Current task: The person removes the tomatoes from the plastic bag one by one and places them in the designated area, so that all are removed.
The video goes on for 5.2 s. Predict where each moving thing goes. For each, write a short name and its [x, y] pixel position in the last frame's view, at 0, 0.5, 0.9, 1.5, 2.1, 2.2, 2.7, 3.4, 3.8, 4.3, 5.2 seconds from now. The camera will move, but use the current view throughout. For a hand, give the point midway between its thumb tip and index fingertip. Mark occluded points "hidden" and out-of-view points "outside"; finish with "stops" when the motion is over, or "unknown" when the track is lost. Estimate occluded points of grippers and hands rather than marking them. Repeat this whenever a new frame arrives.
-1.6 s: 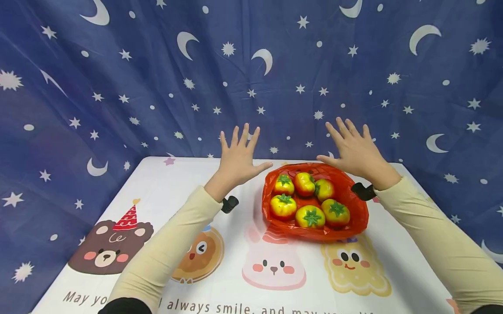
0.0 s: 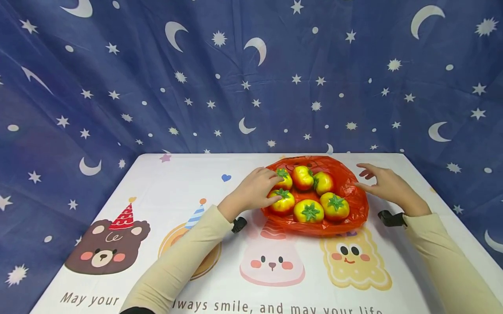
yellow-red tomato: [282, 201] [282, 201] [283, 201] [282, 201] [282, 201] [282, 201] [280, 197] [275, 183] [262, 181] [245, 177] [214, 172]
left hand: [281, 188] [281, 195] [280, 197] [280, 199] [278, 200] [278, 200] [278, 196] [272, 185] [260, 182] [244, 178] [213, 174]
right hand: [354, 176] [356, 186] [358, 187] [355, 176] [351, 173] [352, 176] [351, 175] [349, 170] [349, 169] [349, 164] [348, 164]

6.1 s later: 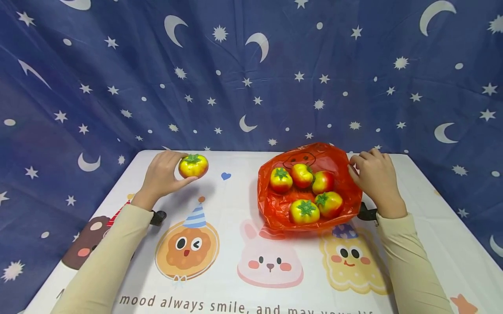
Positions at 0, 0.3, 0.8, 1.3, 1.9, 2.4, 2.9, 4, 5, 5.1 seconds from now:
yellow-red tomato: [193, 166] [189, 162] [181, 162] [177, 163] [171, 168] [168, 171] [168, 174] [166, 178] stops
left hand: [191, 168] [186, 165] [178, 164] [175, 164] [169, 168] [166, 171] [167, 175] [162, 176] [155, 163] [156, 162]

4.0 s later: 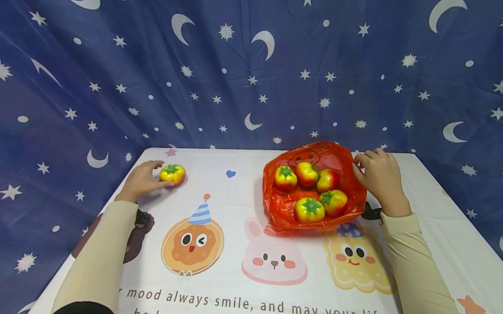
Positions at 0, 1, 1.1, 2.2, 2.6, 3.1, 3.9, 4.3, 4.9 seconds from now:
left hand: [167, 173] [162, 160] [162, 159] [183, 147] [207, 147] [237, 148] [280, 159] [292, 171] [311, 178]

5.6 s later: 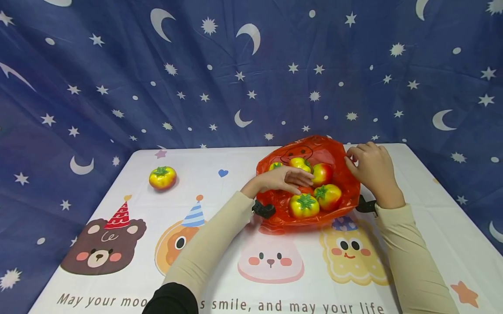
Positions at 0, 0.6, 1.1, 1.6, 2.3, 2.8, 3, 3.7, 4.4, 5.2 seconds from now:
left hand: [306, 185] [304, 197] [302, 201] [300, 201] [298, 199] [297, 197] [299, 199] stops

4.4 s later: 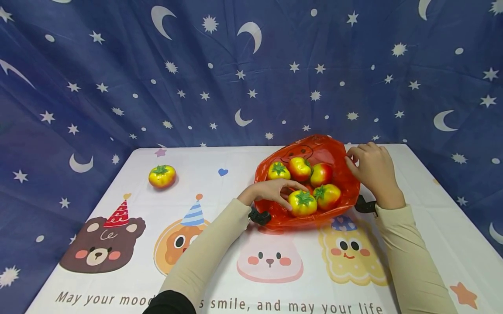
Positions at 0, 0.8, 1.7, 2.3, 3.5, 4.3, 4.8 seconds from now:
yellow-red tomato: [303, 203] [303, 202] [303, 200] [304, 195] [294, 174] [269, 160] [254, 154]
left hand: [300, 200] [301, 200] [299, 197] [300, 191] [289, 172] [265, 158] [249, 153]

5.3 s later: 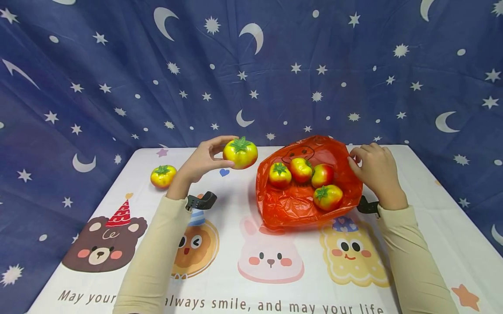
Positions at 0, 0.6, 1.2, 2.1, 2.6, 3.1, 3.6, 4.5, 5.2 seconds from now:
yellow-red tomato: [240, 154] [227, 154] [210, 155] [186, 158] [172, 159] [159, 160] [146, 159] [122, 166] [113, 174]
left hand: [236, 151] [223, 152] [206, 153] [182, 156] [167, 157] [153, 157] [138, 158] [112, 164] [105, 174]

